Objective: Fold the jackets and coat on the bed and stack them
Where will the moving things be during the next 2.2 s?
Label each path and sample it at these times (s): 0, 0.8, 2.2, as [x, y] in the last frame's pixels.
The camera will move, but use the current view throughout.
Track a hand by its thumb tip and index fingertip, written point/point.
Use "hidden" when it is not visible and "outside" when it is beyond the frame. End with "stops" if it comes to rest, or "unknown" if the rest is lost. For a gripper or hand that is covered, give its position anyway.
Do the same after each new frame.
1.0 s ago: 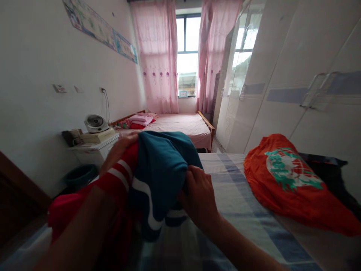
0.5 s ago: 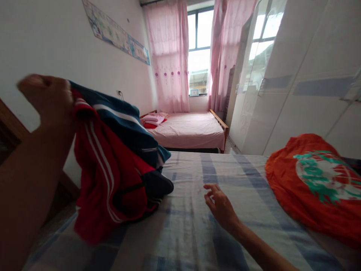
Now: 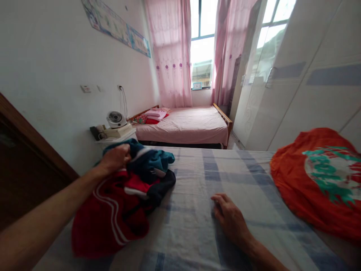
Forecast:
orange jacket with green print: [322, 181] outside [241, 241]
right hand: [219, 207]/[212, 200] outside/[345, 203] [232, 215]/[221, 207]

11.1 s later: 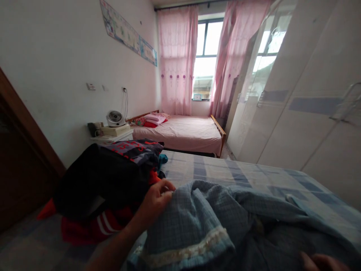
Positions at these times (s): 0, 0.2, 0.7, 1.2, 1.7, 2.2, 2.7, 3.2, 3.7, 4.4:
light blue tweed jacket: [226, 230] [225, 225] [222, 213] [205, 213] [210, 219] [212, 210] [210, 201] [213, 200] [213, 225] [211, 201]
left hand: [172, 192]/[174, 193] [192, 177]/[189, 177] [193, 154]/[195, 152] [162, 189]/[160, 181] [175, 197]/[170, 182] [190, 170]/[188, 168] [176, 170]/[171, 165] [172, 188]/[170, 186] [150, 219]/[151, 213] [177, 159]/[176, 153]

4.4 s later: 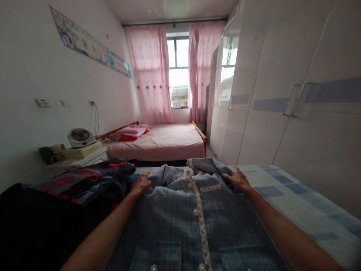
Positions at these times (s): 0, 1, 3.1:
light blue tweed jacket: [195, 222] [196, 220] [206, 249]
left hand: [151, 178]/[150, 171] [166, 186]/[164, 184] unknown
right hand: [225, 173]/[231, 167] [226, 185]/[226, 182] outside

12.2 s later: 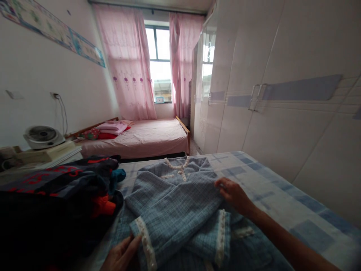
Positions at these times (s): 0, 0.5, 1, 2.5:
light blue tweed jacket: [183, 215] [179, 208] [178, 201] [178, 201]
right hand: [222, 189]/[214, 187] [201, 165]/[202, 163] [199, 163]/[198, 155] [175, 182]/[174, 177]

